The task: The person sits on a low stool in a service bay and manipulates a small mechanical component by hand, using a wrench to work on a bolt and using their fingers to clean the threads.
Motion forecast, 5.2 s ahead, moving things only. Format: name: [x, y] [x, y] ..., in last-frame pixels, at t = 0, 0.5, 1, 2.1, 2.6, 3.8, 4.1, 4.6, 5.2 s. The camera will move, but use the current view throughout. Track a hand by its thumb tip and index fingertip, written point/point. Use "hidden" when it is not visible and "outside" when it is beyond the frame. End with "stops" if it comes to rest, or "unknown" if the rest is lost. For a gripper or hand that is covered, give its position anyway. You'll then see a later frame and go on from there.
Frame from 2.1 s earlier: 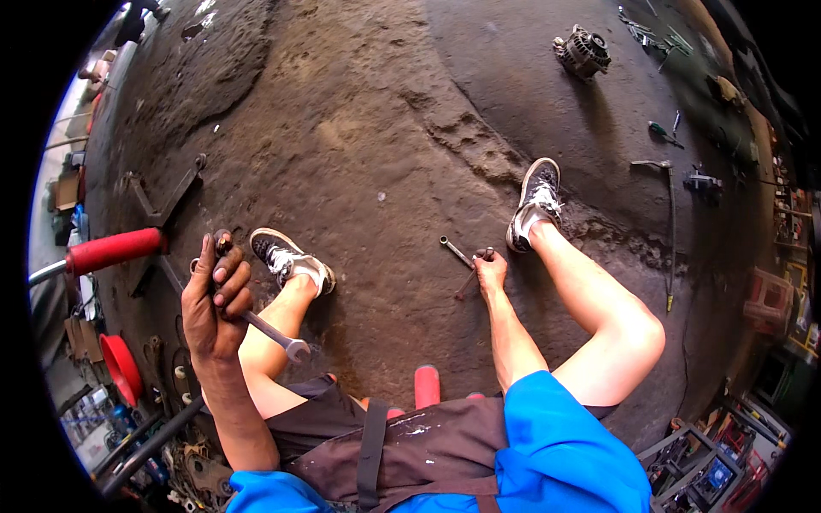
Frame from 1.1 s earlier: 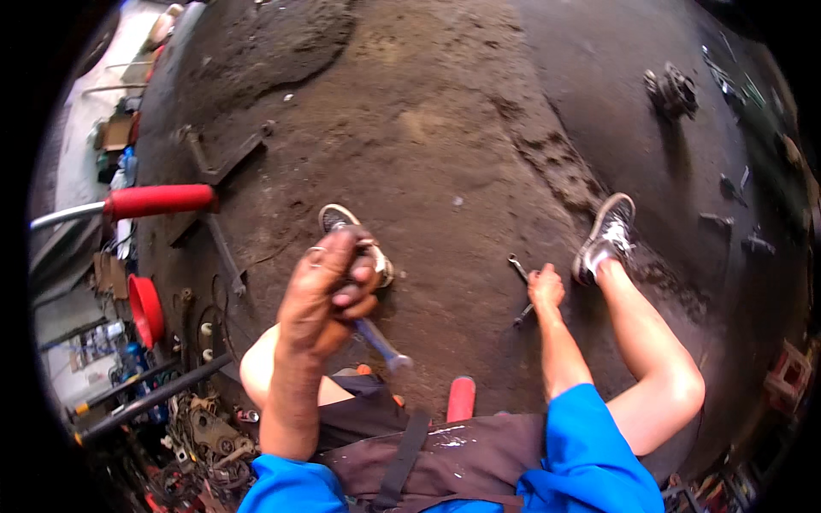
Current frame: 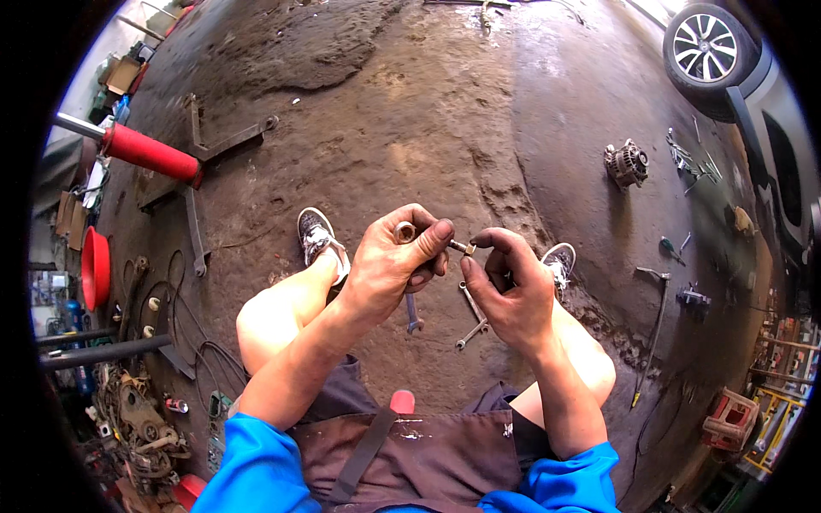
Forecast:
small dark part with threaded bolt: [453, 244] [440, 241] [442, 240] [444, 239] [444, 248] [441, 242] [440, 246] [447, 259] [444, 258]
small hex nut: [470, 250] [457, 246] [458, 242] [453, 241] [453, 248] [449, 242] [448, 248] [451, 252] [454, 256]
left hand: [444, 224]/[440, 235] [434, 224]/[429, 233] [433, 220]/[431, 235] [437, 218]/[437, 233] [439, 226]/[438, 239] [439, 225]/[439, 236] [440, 231]/[441, 240] [456, 246]/[447, 252] [449, 241]/[441, 250]
right hand: [468, 266]/[481, 238] [455, 243]/[458, 242] [456, 277]/[452, 269] [470, 272]/[467, 253] [451, 264]/[464, 238] [463, 253]/[457, 256] [451, 262]/[466, 239] [455, 273]/[467, 250] [464, 258]/[460, 271]

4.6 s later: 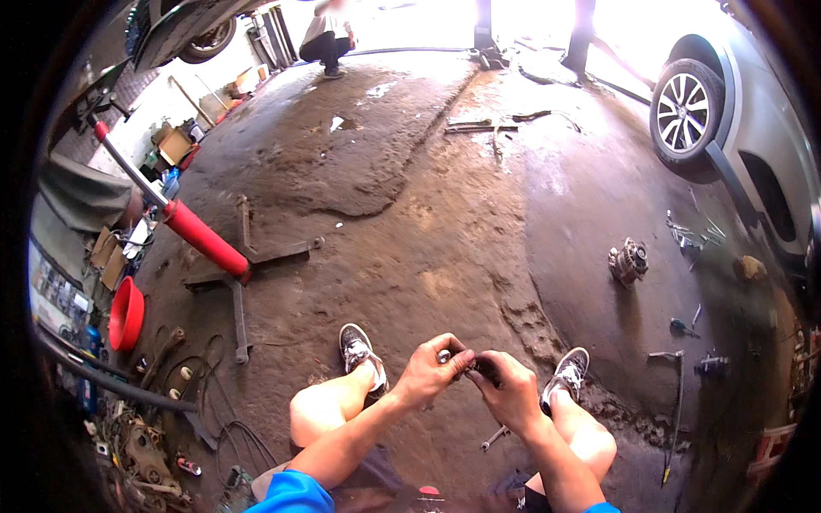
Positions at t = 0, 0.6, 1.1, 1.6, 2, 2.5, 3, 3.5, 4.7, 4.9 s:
combination wrench: [439, 399] [440, 400] [438, 396] [442, 404] [443, 395] [435, 403] [438, 411] [442, 412] [428, 411] [421, 406]
small dark part with threaded bolt: [467, 364] [465, 363] [461, 358] [460, 359] [462, 356] [461, 354] [464, 368] [464, 363] [451, 357] [443, 354]
small hex nut: [471, 359] [473, 363] [469, 359] [466, 360] [469, 356] [469, 353] [473, 364] [473, 363] [458, 354] [449, 351]
left hand: [474, 354]/[467, 360] [468, 350]/[463, 358] [459, 346]/[456, 351] [453, 341]/[453, 354] [460, 344]/[457, 350] [455, 339]/[463, 354] [464, 353]/[466, 364] [447, 330]/[470, 363] [450, 346]/[455, 357] [442, 342]/[448, 354]
right hand: [473, 374]/[482, 357] [480, 362]/[478, 374] [467, 366]/[476, 364] [467, 370]/[477, 360] [467, 363]/[473, 363] [468, 357]/[475, 345] [480, 366]/[477, 352] [476, 369]/[477, 357] [500, 346]/[499, 344] [530, 400]/[539, 398]

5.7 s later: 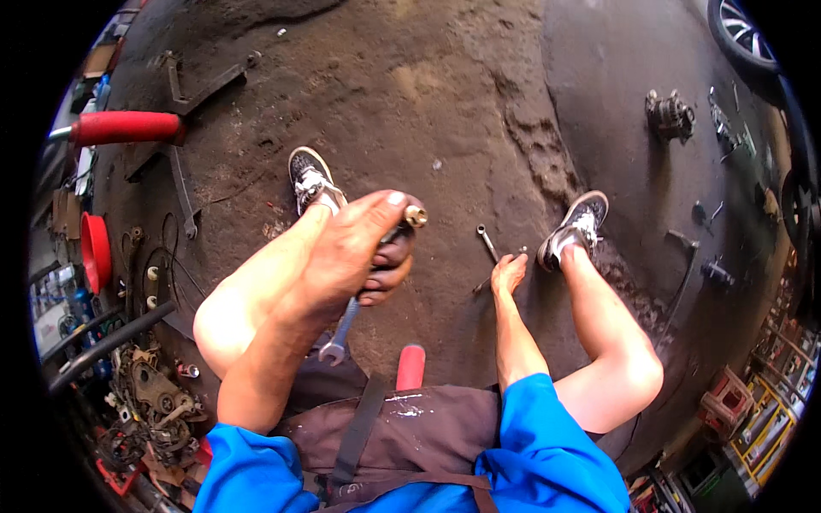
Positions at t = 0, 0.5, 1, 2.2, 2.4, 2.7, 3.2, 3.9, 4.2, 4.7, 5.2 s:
combination wrench: [349, 314] [374, 313] [356, 320] [335, 324] [333, 322] [335, 320] [355, 335] [349, 334] [347, 333] [342, 337] hidden
long combination wrench: [498, 273] outside outside [436, 418] [426, 428] [353, 484] [348, 461] hidden hidden [399, 466] [548, 296]
small dark part with threaded bolt: [405, 222] [469, 229] [460, 266] [438, 242] [439, 248] [444, 250] [447, 183] [459, 264] [461, 228] [443, 210] [416, 235]
small hex nut: [416, 215] [485, 224] [476, 266] [452, 244] [451, 250] [456, 253] [462, 186] [459, 199] [459, 204] [457, 213] hidden
left hand: [398, 194]/[418, 224] [477, 192]/[477, 238] [480, 234]/[463, 272] [445, 210]/[439, 248] [449, 221]/[439, 257] [456, 222]/[445, 256] [434, 153]/[443, 176] [471, 246]/[457, 242] [473, 197]/[475, 232] [437, 179]/[453, 209] [426, 199]/[435, 230]
right hand: [507, 252]/[512, 256] [527, 220]/[524, 219] [492, 267]/[506, 250] [460, 259]/[499, 243] [464, 267]/[503, 243] [465, 263]/[504, 245] [521, 194]/[479, 266] [476, 284]/[516, 263] [486, 239]/[489, 254] [462, 243]/[481, 241] [445, 250]/[476, 237]

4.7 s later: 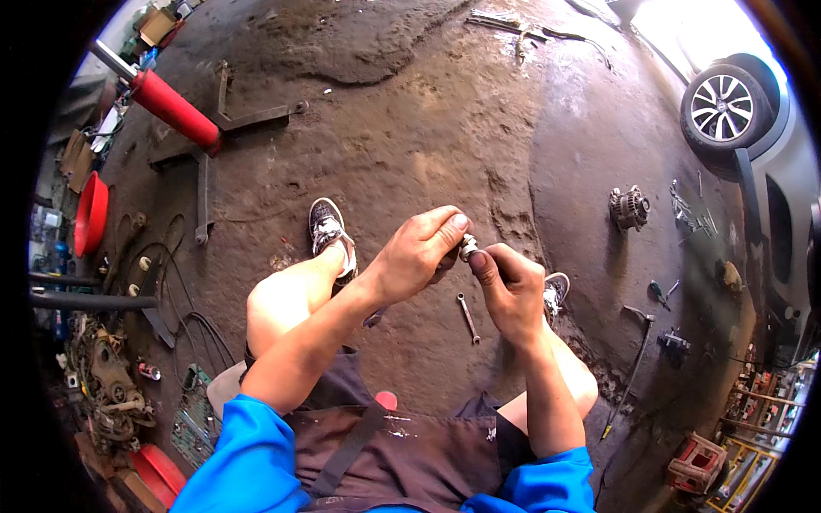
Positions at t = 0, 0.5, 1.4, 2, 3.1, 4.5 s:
combination wrench: [376, 317] hidden hidden hidden [389, 341] [408, 316]
long combination wrench: [481, 263] [494, 272] [506, 271] [507, 276] [469, 276] [464, 268]
small dark part with threaded bolt: [460, 240] [442, 252] [439, 262] [441, 256] [462, 256] [459, 233]
left hand: [462, 220]/[465, 242] [453, 231]/[452, 253] [453, 238]/[449, 259] [450, 226]/[449, 250] [463, 232]/[469, 258] [458, 203]/[471, 224]
right hand: [470, 258]/[478, 265] [458, 265]/[474, 265] [459, 269]/[483, 271] [459, 270]/[483, 276] [463, 266]/[466, 284] [476, 241]/[451, 264]

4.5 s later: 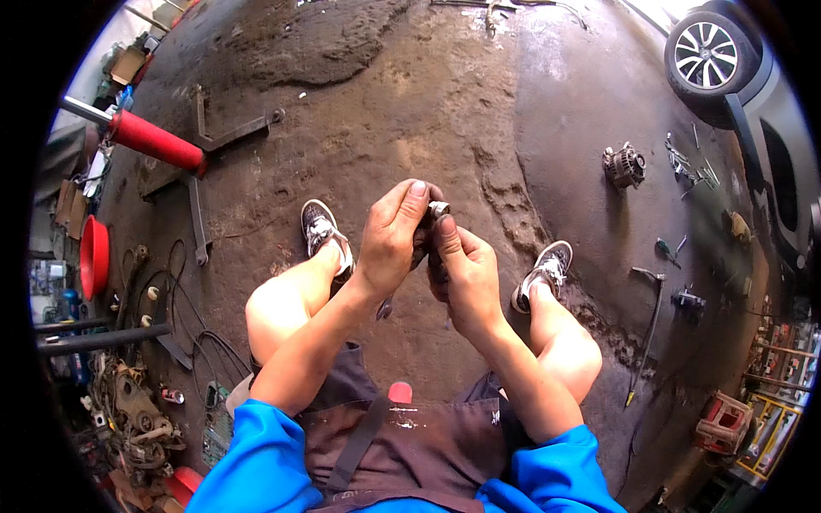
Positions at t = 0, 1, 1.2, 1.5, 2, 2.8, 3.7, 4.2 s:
combination wrench: [386, 307] [382, 287] [388, 290] [383, 286] [375, 279] [353, 304] [373, 318] [388, 320]
long combination wrench: [439, 250] [429, 256] [427, 261] [431, 259] [452, 245] [484, 270] [474, 259] [463, 259]
small dark part with threaded bolt: [427, 214] [409, 210] [413, 210] [422, 206] [406, 201] [421, 258] [421, 248] [434, 231]
small hex nut: [437, 209] [417, 202] [422, 202] [432, 198] [415, 193] [431, 260] [432, 243] [443, 230]
left hand: [421, 184]/[439, 203] [405, 184]/[423, 207] [408, 184]/[427, 206] [414, 180]/[436, 201] [404, 170]/[423, 197] [432, 232]/[428, 261] [421, 219]/[432, 247] [426, 205]/[442, 228]
right hand: [446, 221]/[427, 247] [425, 262]/[427, 299] [425, 259]/[421, 298] [434, 253]/[428, 296] [459, 249]/[453, 292] [480, 273]/[493, 274] [458, 263]/[484, 273] [459, 255]/[473, 283]

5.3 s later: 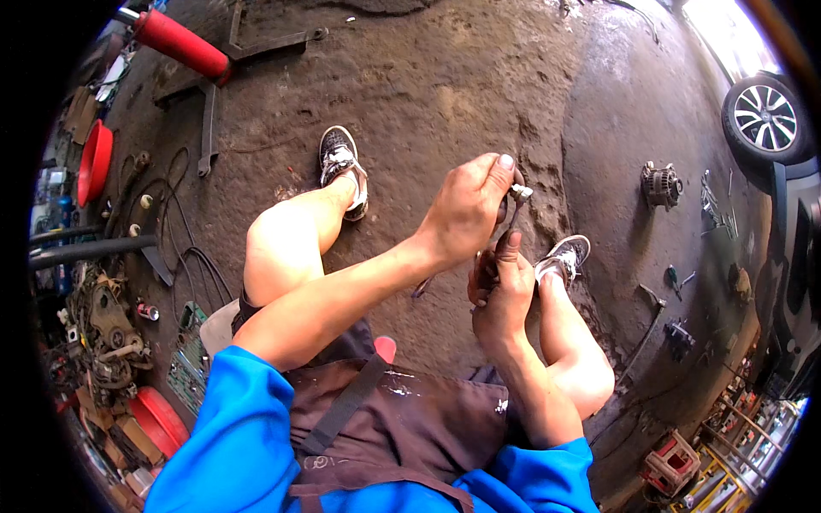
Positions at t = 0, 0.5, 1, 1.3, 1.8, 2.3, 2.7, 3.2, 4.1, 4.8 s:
combination wrench: [423, 285] [420, 288] [438, 259] [446, 248] [442, 230] hidden hidden hidden hidden hidden
long combination wrench: [504, 240] [507, 244] [512, 220] [551, 218] [627, 226] [561, 228] [493, 239] [557, 251] [528, 271] [532, 295]
small dark part with threaded bolt: [509, 192] [515, 194] [510, 166] [496, 156] [492, 148] [491, 150] [485, 143] [497, 146] [514, 193] [511, 191]
small hex nut: [520, 192] [525, 196] [521, 163] [509, 152] [504, 148] [501, 151] [497, 141] [519, 153] [528, 195] [522, 197]
left hand: [511, 157]/[518, 186] [515, 159]/[522, 188] [508, 126]/[522, 157] [494, 118]/[514, 153] [489, 124]/[496, 147] [491, 132]/[496, 143] [483, 126]/[485, 138] [514, 163]/[504, 148] [518, 217]/[525, 180] [503, 206]/[538, 171]
right hand: [516, 233]/[491, 268] [527, 234]/[497, 276] [523, 208]/[504, 251] [558, 219]/[524, 241] [634, 202]/[605, 191] [539, 195]/[539, 182] [482, 222]/[496, 189] [542, 229]/[548, 210] [522, 218]/[524, 185] [535, 217]/[525, 185]

